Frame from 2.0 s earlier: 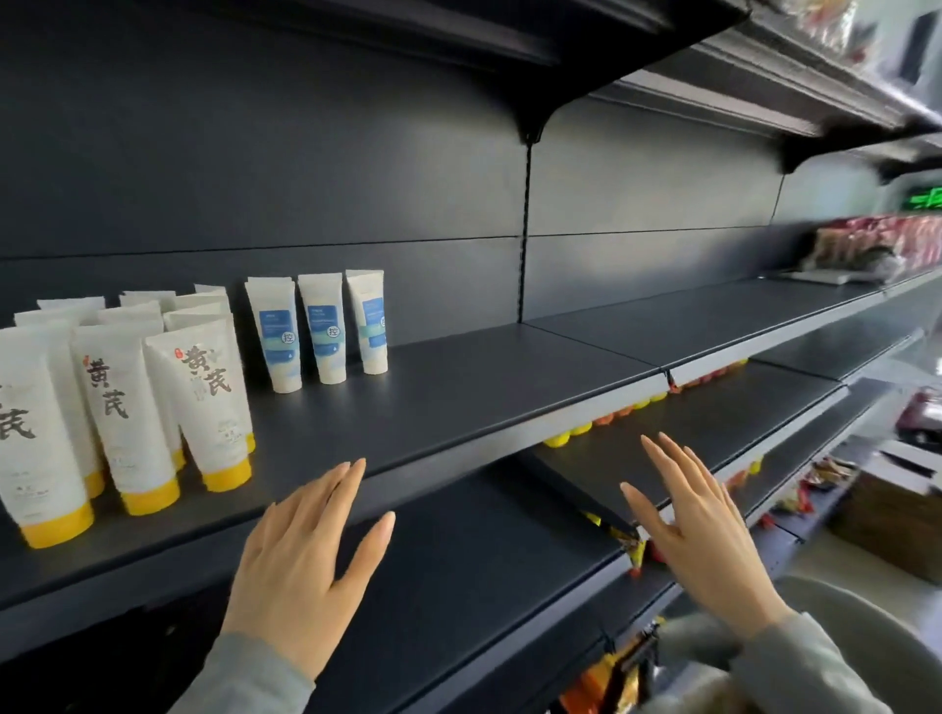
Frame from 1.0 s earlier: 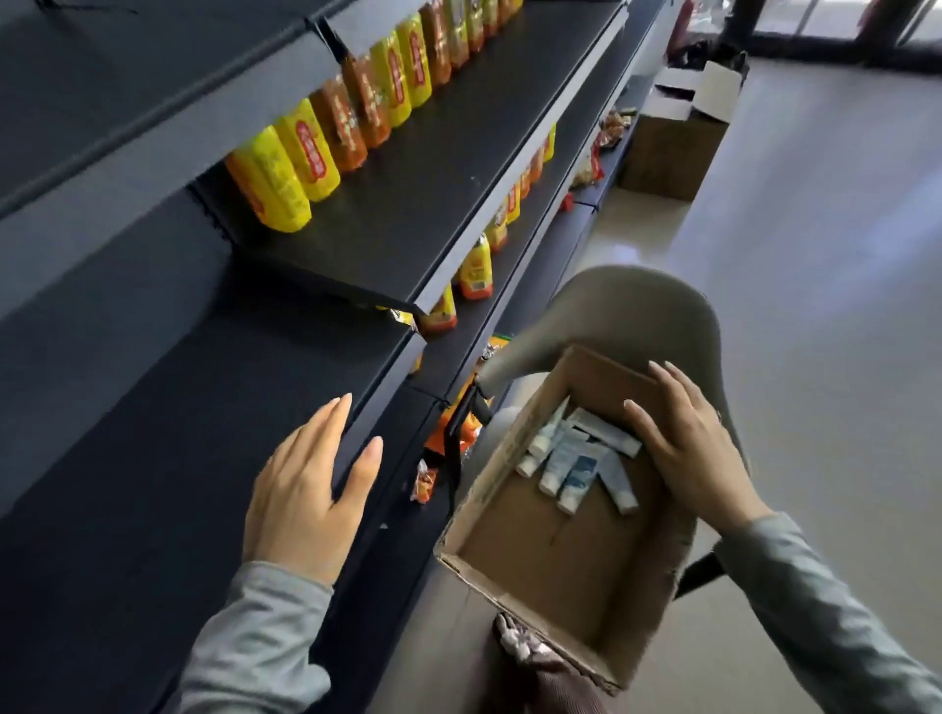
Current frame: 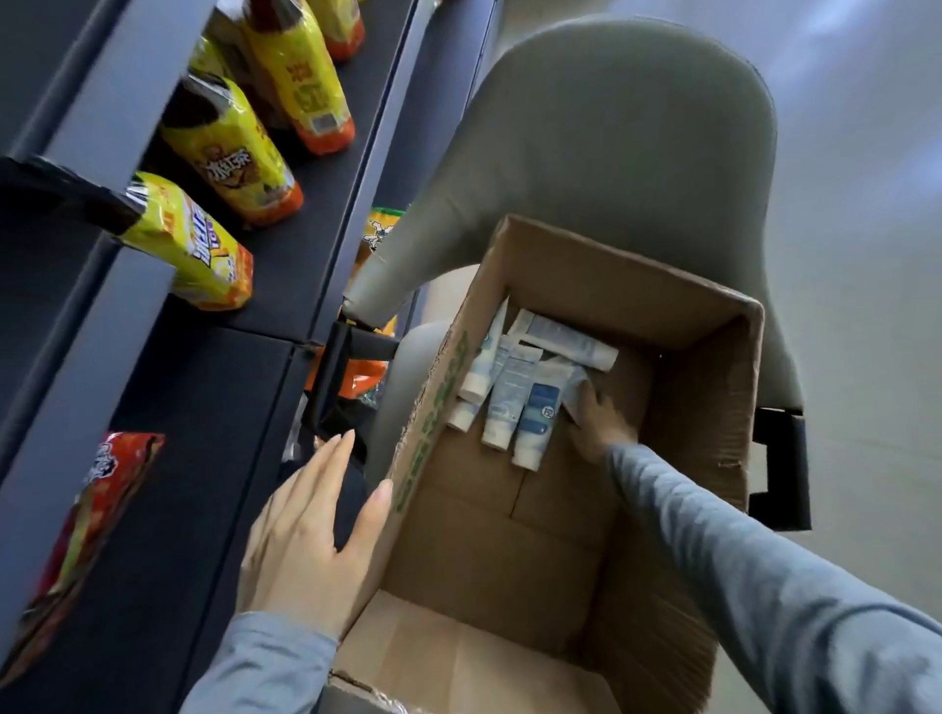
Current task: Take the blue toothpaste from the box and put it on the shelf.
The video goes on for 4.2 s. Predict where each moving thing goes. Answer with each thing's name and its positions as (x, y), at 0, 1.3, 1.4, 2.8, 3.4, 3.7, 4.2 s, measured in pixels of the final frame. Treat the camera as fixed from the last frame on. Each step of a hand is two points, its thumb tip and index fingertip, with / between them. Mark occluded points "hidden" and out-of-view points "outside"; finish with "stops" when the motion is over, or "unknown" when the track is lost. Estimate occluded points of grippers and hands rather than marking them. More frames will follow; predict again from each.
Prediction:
white and blue tube: (574, 392) (488, 433) (478, 438) (361, 458) (286, 517) outside hidden
white and blue tube: (539, 414) (539, 414) (539, 414) (537, 412) (540, 437) (504, 505) hidden
left hand: (384, 491)/(357, 419) (460, 436)/(469, 434) (457, 440)/(452, 434) (376, 464)/(371, 425) (319, 532)/(302, 471) outside/(28, 699) unknown
right hand: (567, 419)/(585, 380) (527, 442)/(490, 445) (517, 445)/(489, 453) (517, 426)/(540, 419) (526, 439)/(523, 419) (513, 503)/(467, 437) unknown

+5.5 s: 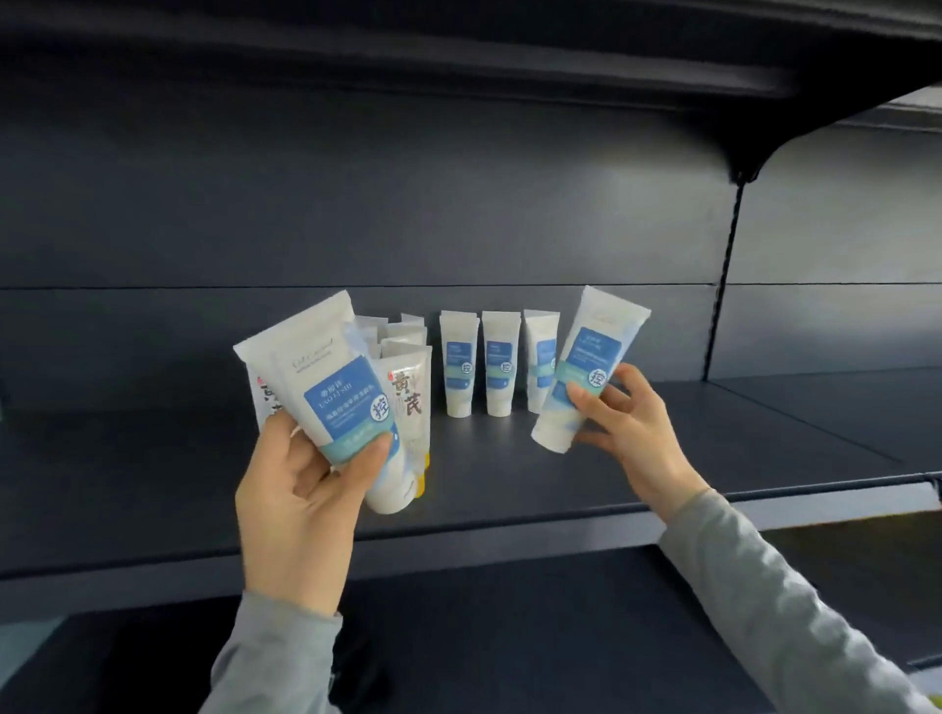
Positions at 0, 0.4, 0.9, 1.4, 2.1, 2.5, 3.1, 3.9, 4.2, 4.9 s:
white and blue tube: (337, 403) (322, 405) (352, 424) (382, 421) (472, 399) (559, 414) (561, 382) (506, 370) stops
white and blue tube: (587, 368) (491, 366) (467, 372) stops
left hand: (390, 440)/(349, 402) (371, 441)/(331, 404) (393, 461)/(360, 418) (421, 466)/(381, 413) (510, 438)/(470, 381) (585, 444)/(548, 396) (544, 463)/(515, 389) (406, 558)/(361, 473) (407, 570)/(364, 480) (443, 564)/(420, 474)
right hand: (571, 388)/(580, 372) (478, 381)/(493, 365) (460, 389)/(468, 370) (457, 389)/(468, 374) (524, 451)/(508, 400) (547, 497)/(581, 408) (528, 435)/(564, 364) (489, 401)/(510, 372) (493, 400)/(513, 375) (608, 441)/(624, 394)

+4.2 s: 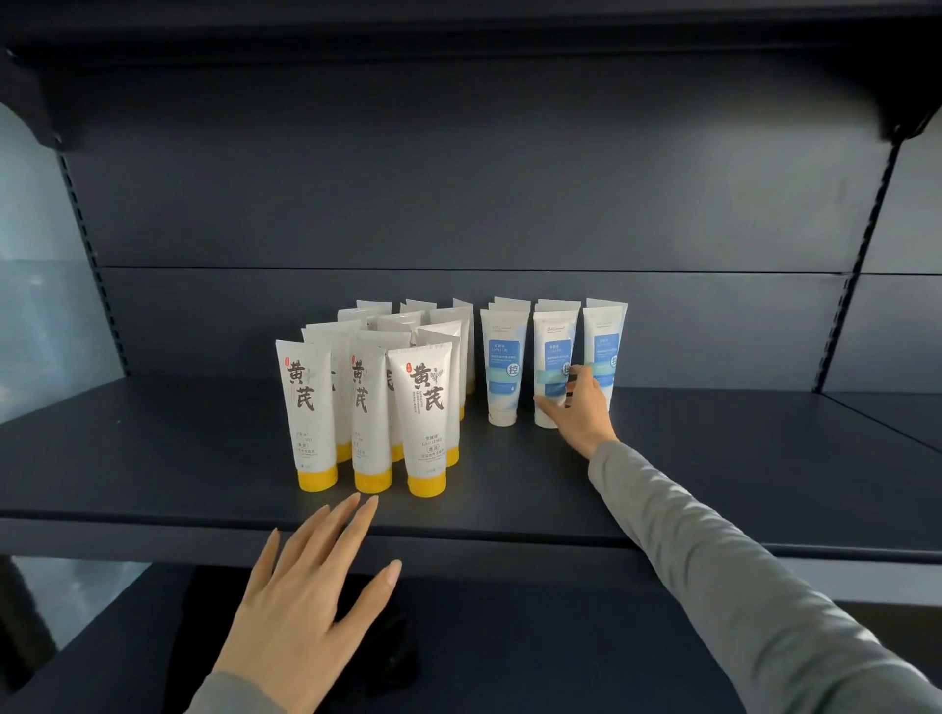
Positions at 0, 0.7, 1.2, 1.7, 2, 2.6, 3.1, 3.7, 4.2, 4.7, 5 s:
left hand: (371, 587)/(362, 476) (421, 583)/(427, 476) (561, 653)/(561, 532) outside/(854, 712) outside outside outside outside outside outside outside
right hand: (537, 398)/(564, 372) (653, 462)/(683, 407) outside outside outside outside outside outside outside outside outside

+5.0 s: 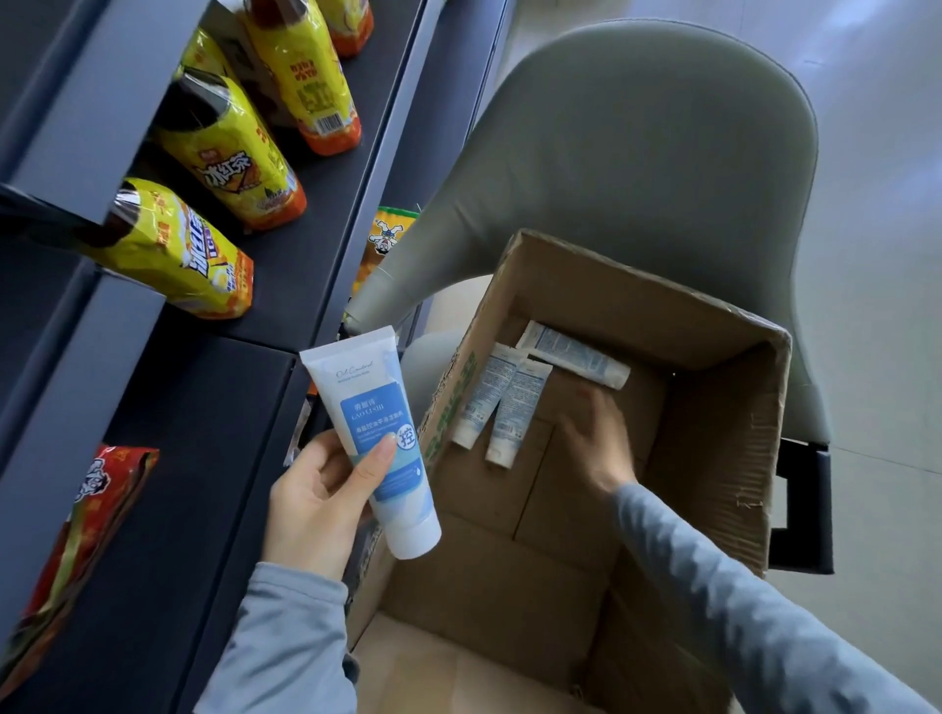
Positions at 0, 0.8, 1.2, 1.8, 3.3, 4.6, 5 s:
white and blue tube: (377, 440) (401, 433) (366, 516) outside hidden hidden hidden
white and blue tube: (575, 355) (558, 349) (562, 379) (550, 610) hidden hidden hidden
left hand: (390, 443)/(382, 427) (410, 443)/(403, 420) (377, 522)/(372, 496) outside unknown
right hand: (563, 417)/(579, 388) (584, 373)/(570, 335) (564, 414)/(580, 380) (569, 647)/(528, 585) unknown

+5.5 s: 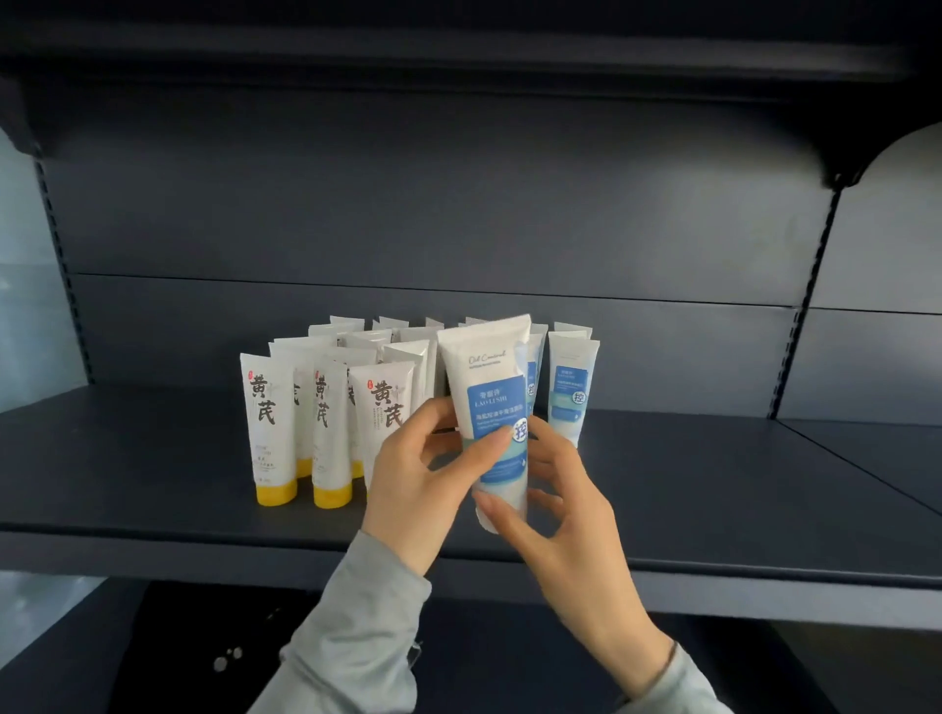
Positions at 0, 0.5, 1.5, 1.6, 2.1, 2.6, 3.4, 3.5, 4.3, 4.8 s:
white and blue tube: (495, 418) (461, 424) (460, 397) (459, 398) (450, 402) (450, 402) hidden hidden hidden hidden
left hand: (508, 436)/(496, 405) (448, 452)/(450, 409) (268, 589)/(273, 483) (266, 587)/(281, 477) (257, 549)/(249, 477) (384, 606)/(399, 529) outside outside outside outside
right hand: (474, 498)/(508, 414) (440, 491)/(470, 421) (442, 431)/(470, 402) (442, 432)/(472, 402) (553, 484)/(582, 434) outside/(807, 678) outside outside outside outside

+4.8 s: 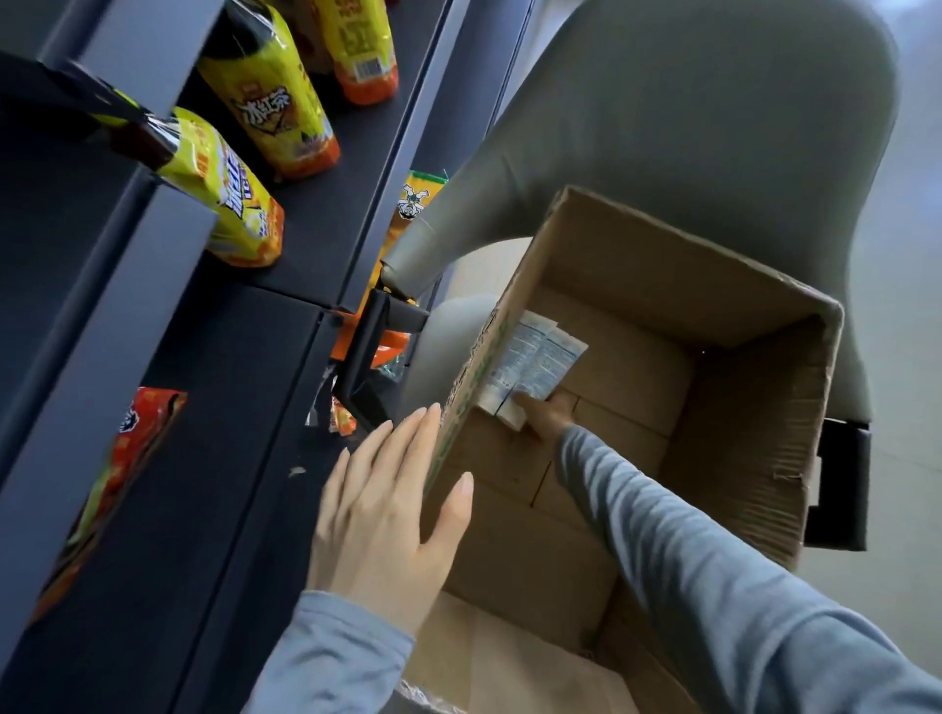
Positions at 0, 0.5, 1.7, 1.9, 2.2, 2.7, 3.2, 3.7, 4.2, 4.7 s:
white and blue tube: (542, 375) (583, 384) (401, 408) (400, 408) (389, 413) (386, 473) outside hidden hidden hidden
white and blue tube: (514, 359) (514, 359) (514, 359) (514, 359) (516, 356) (532, 402) (559, 465) hidden hidden hidden
left hand: (462, 473)/(438, 416) (514, 454)/(484, 388) (416, 415)/(398, 369) (420, 421)/(404, 372) (408, 427)/(392, 385) (405, 472)/(398, 436) (301, 713)/(258, 662) unknown
right hand: (513, 393)/(525, 391) (569, 398)/(578, 403) (551, 385)/(564, 365) (506, 381)/(528, 373) (489, 373)/(514, 368) (520, 414)/(536, 414) (578, 474)/(536, 460) unknown

